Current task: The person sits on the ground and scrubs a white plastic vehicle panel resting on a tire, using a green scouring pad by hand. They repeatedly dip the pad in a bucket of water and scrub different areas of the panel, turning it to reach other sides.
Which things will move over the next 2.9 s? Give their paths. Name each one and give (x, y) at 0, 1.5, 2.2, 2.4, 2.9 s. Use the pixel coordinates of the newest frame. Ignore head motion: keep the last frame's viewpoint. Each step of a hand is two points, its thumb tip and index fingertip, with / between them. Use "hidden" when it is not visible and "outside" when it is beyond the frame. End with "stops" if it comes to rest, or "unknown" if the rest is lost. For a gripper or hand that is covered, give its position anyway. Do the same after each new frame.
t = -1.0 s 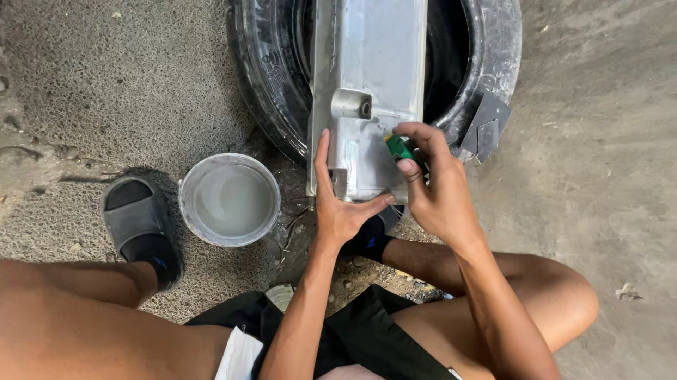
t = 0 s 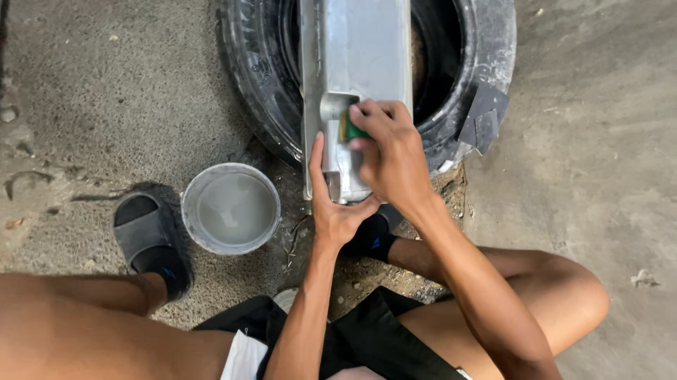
green and yellow scouring pad: (354, 127) (367, 138) (372, 124) (373, 169) (357, 115)
left hand: (388, 204)/(320, 136) (393, 205)/(333, 143) (405, 208)/(344, 149) (400, 196)/(342, 144) (404, 207)/(340, 142)
right hand: (366, 153)/(353, 122) (350, 156)/(362, 138) (384, 160)/(383, 125) (383, 169)/(377, 129) (373, 145)/(367, 114)

